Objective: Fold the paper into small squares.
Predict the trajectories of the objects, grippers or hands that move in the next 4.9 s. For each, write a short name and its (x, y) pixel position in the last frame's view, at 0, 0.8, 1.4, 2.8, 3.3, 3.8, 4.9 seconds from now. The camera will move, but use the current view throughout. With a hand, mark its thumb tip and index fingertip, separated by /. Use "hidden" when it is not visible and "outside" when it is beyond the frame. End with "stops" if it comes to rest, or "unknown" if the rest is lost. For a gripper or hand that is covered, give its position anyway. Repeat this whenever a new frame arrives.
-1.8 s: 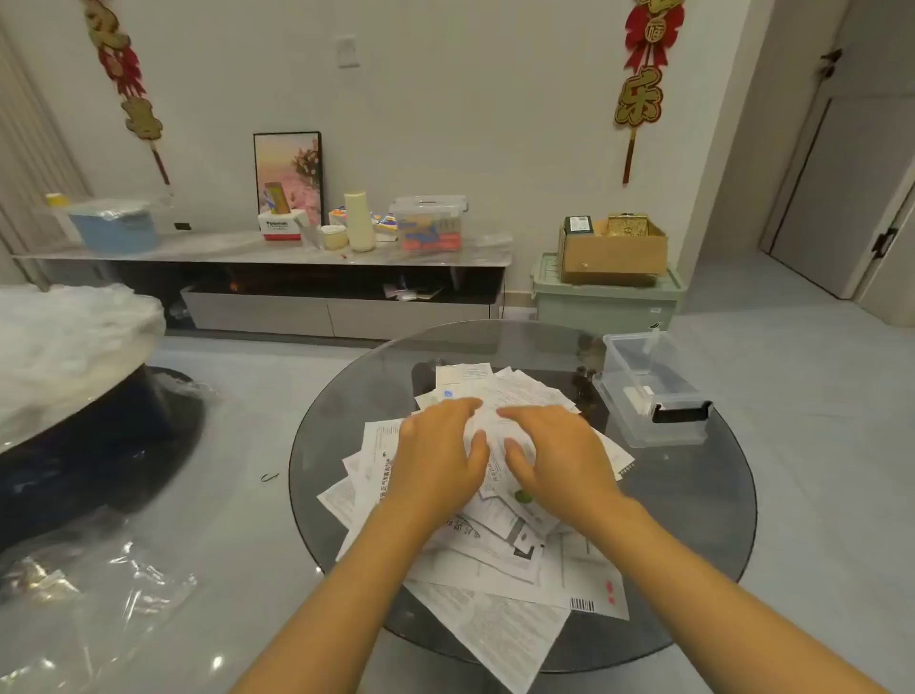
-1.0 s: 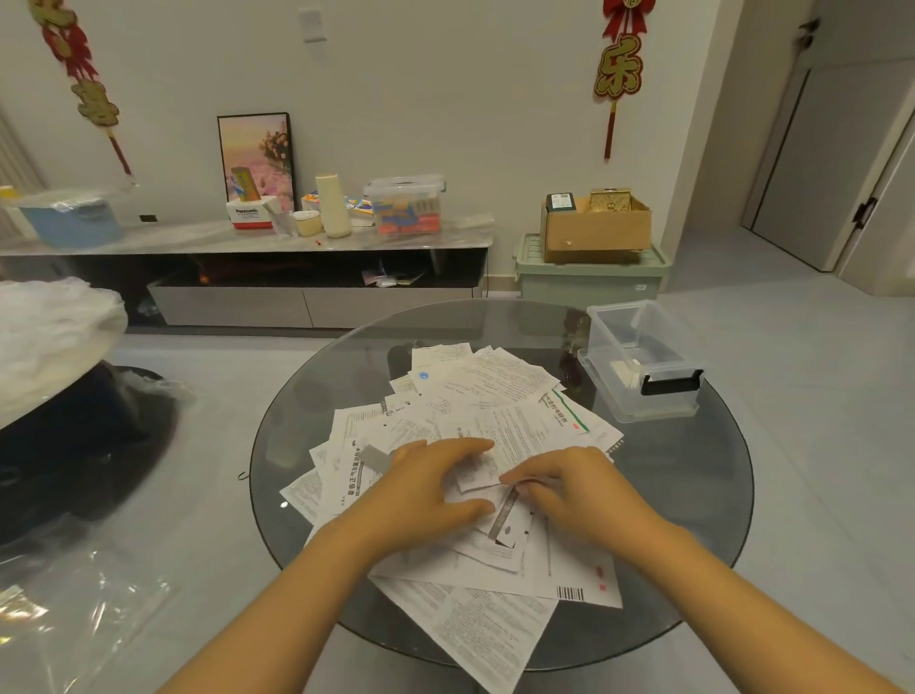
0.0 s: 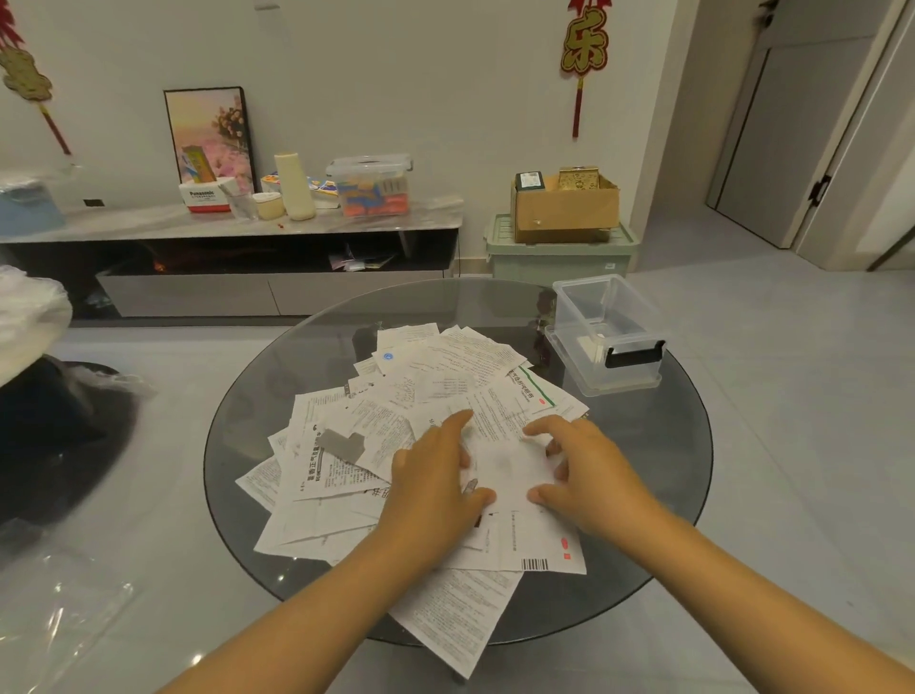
small white paper slip: (508, 469) (511, 467) (513, 463) (508, 469) (517, 450) (606, 427) (626, 426)
white paper slip with dense print: hidden hidden hidden hidden hidden (463, 431) (512, 434)
left hand: (494, 474)/(473, 400) (503, 458)/(493, 480) (485, 457)/(497, 451) (507, 481)/(502, 440) (513, 456)/(509, 441) (566, 439)/(555, 417) (508, 446)/(501, 415)
right hand: (522, 484)/(516, 423) (525, 453)/(520, 458) (526, 457)/(516, 435) (502, 476)/(504, 438) (523, 453)/(532, 455) (616, 421)/(614, 412) (545, 443)/(544, 412)

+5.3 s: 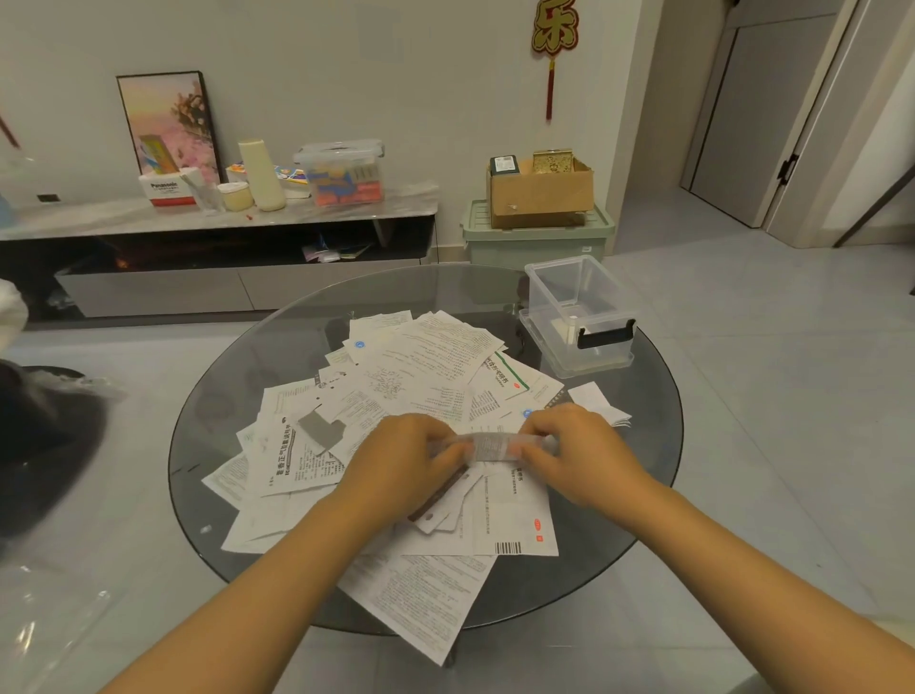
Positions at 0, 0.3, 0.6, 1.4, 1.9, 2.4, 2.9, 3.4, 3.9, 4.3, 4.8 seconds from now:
small white paper slip: (598, 405) (598, 405) (598, 405) (598, 405) (598, 405) (598, 405) (598, 405) (601, 407) (604, 403) (547, 408) (529, 406)
white paper slip with dense print: (493, 448) (480, 446) (468, 455) (435, 447) (427, 467) (451, 457) (506, 417) (638, 382) (642, 382) (604, 385) (581, 386)
left hand: (472, 438)/(460, 454) (455, 435)/(450, 439) (429, 428)/(445, 430) (428, 466)/(419, 417) (390, 446)/(418, 454) (445, 462)/(425, 460) (494, 422)/(478, 401) (623, 415)/(597, 397) (597, 394)/(605, 400) (539, 402)/(545, 403) (521, 411)/(528, 406)
right hand: (510, 437)/(514, 444) (506, 443)/(515, 443) (485, 483)/(487, 472) (443, 453)/(439, 396) (421, 505)/(428, 467) (466, 466)/(474, 440) (503, 420)/(511, 402) (644, 384)/(649, 385) (650, 392)/(638, 390) (606, 387)/(591, 389) (586, 387)/(571, 391)

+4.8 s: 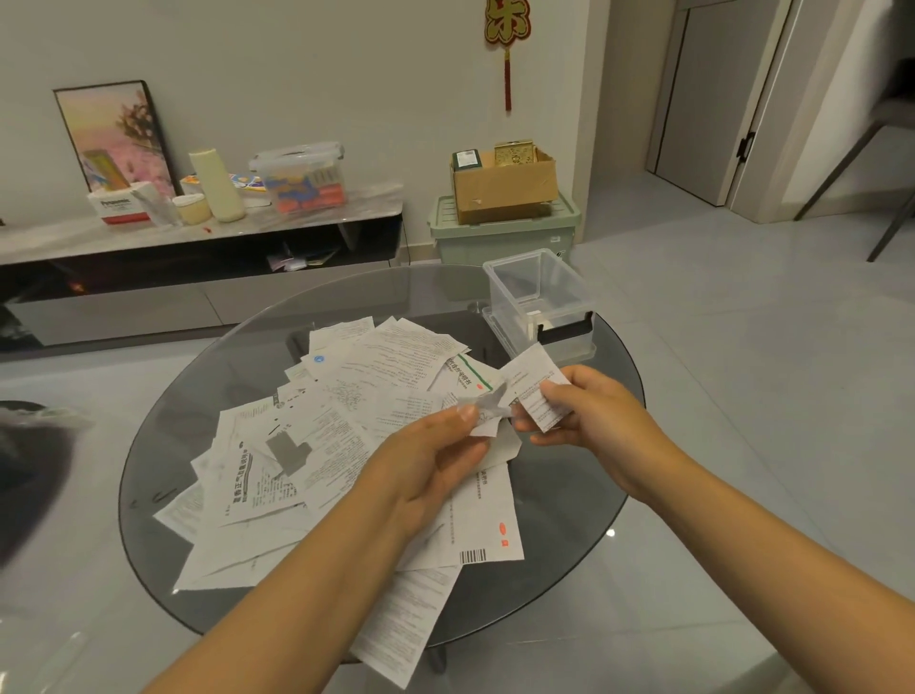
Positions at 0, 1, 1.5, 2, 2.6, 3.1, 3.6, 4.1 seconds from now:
small white paper slip: (486, 409) (469, 429) hidden hidden hidden hidden (577, 427) (577, 427)
white paper slip with dense print: (536, 385) (517, 397) (497, 417) (504, 414) (551, 407) (557, 404) stops
white leaflet with blank back: hidden hidden hidden hidden hidden hidden (407, 470) (374, 529)
left hand: (479, 415)/(485, 410) (463, 423)/(480, 412) (473, 424)/(488, 390) (480, 419)/(450, 376) (498, 429)/(521, 416) (447, 439)/(440, 402) (414, 495)/(393, 422) (386, 616)/(382, 464)
right hand: (543, 385)/(529, 390) (523, 393)/(518, 407) (504, 417)/(501, 432) (501, 414)/(499, 412) (561, 399)/(537, 372) (515, 394)/(501, 375) (423, 477)/(409, 440) (398, 551)/(381, 475)

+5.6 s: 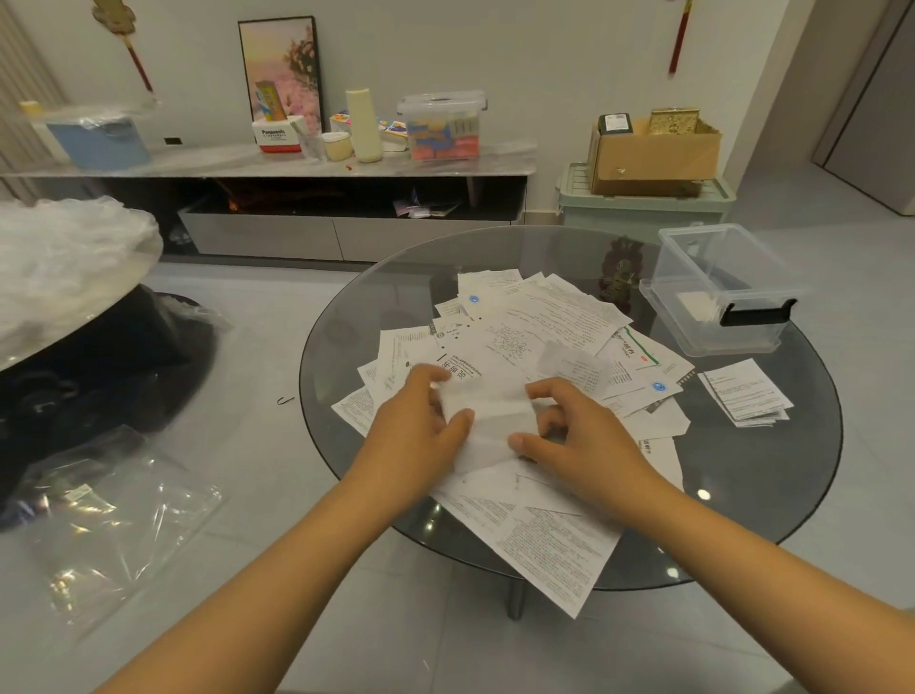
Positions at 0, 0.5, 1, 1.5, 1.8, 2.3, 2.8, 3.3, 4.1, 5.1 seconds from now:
white leaflet with blank back: (488, 421) (530, 428) (528, 413) (566, 389) (675, 369) (776, 382) (778, 377) (812, 386) stops
small leaflet with green leaf logo: hidden hidden (559, 467) (559, 467) (559, 467) (559, 467) (559, 467) (572, 451) (580, 478) (585, 450)
left hand: (471, 406)/(459, 373) (523, 468)/(520, 442) (501, 420)/(493, 380) (524, 390)/(513, 379) (596, 362)/(590, 342) (613, 358)/(618, 344) (598, 391)/(610, 389) (593, 505)/(614, 432) (584, 508)/(615, 445) (609, 460)/(600, 413)
right hand: (507, 433)/(513, 391) (526, 430)/(532, 391) (525, 413)/(533, 374) (548, 385)/(555, 382) (624, 365)/(621, 333) (750, 386)/(747, 362) (744, 378)/(741, 355) (668, 407)/(656, 383) (595, 484)/(604, 477) (591, 451)/(586, 410)

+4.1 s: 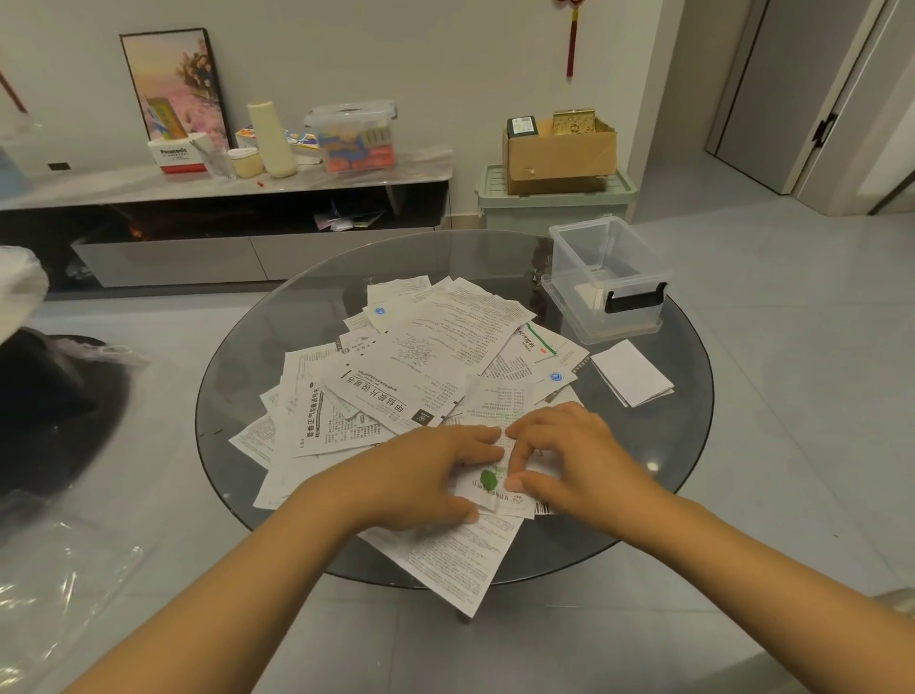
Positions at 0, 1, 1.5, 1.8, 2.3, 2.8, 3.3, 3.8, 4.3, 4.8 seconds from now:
small leaflet with green leaf logo: (496, 474) (497, 446) (500, 432) (498, 442) (496, 432) (524, 398) (613, 357) (617, 365) (622, 364) (628, 362)
left hand: (487, 505)/(514, 438) (508, 454)/(501, 409) (484, 433)/(490, 390) (494, 436)/(498, 425) (480, 441)/(492, 403) (505, 387)/(504, 353) (513, 362)/(521, 345) (500, 369)/(514, 356) (460, 391)/(437, 338) (441, 386)/(430, 399)
right hand: (497, 479)/(504, 471) (491, 447)/(488, 408) (509, 428)/(528, 428) (499, 432)/(485, 413) (506, 423)/(496, 390) (532, 391)/(534, 398) (628, 348)/(616, 334) (626, 368)/(620, 353) (583, 361)/(580, 332) (537, 384)/(532, 348)

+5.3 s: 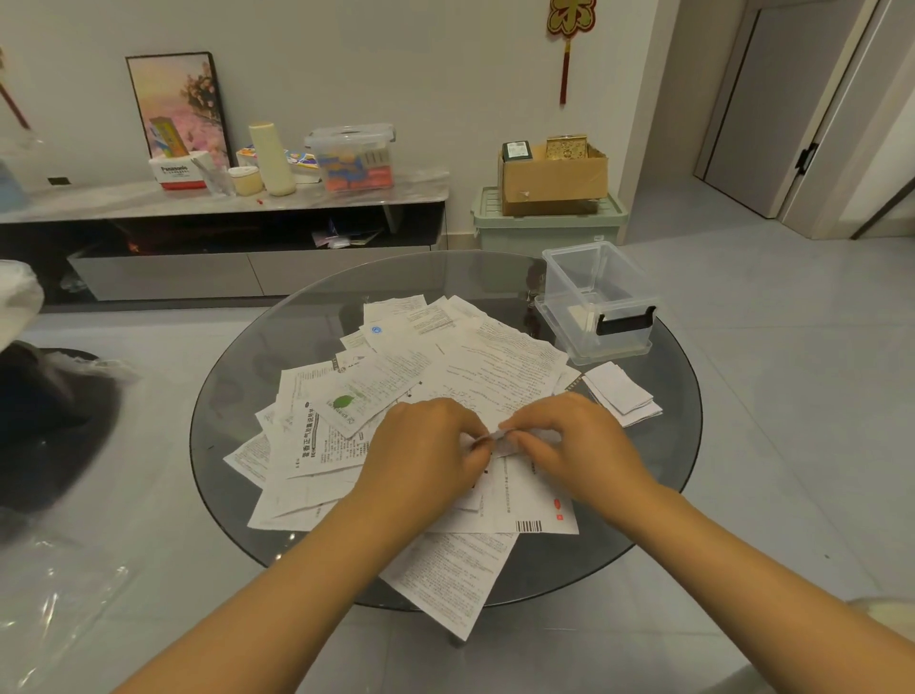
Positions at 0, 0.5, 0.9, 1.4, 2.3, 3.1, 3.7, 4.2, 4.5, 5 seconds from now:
large printed leaflet with diagram: (493, 384) (469, 382) (475, 395) (474, 418) (483, 427) (468, 432) (499, 468) (505, 473) (492, 452) (460, 442)
left hand: (499, 421)/(493, 421) (440, 424)/(437, 356) (438, 414)/(447, 411) (446, 428)/(437, 371) (466, 445)/(478, 442) (453, 451)/(438, 377) (485, 470)/(491, 438) (507, 497)/(515, 454) (484, 455)/(496, 476) (453, 460)/(451, 384)
right hand: (506, 428)/(494, 422) (532, 402)/(522, 408) (539, 394)/(539, 399) (515, 432)/(509, 391) (507, 422)/(517, 437) (496, 441)/(488, 399) (526, 463)/(511, 440) (520, 453)/(510, 452) (497, 443)/(491, 435) (471, 450)/(478, 411)

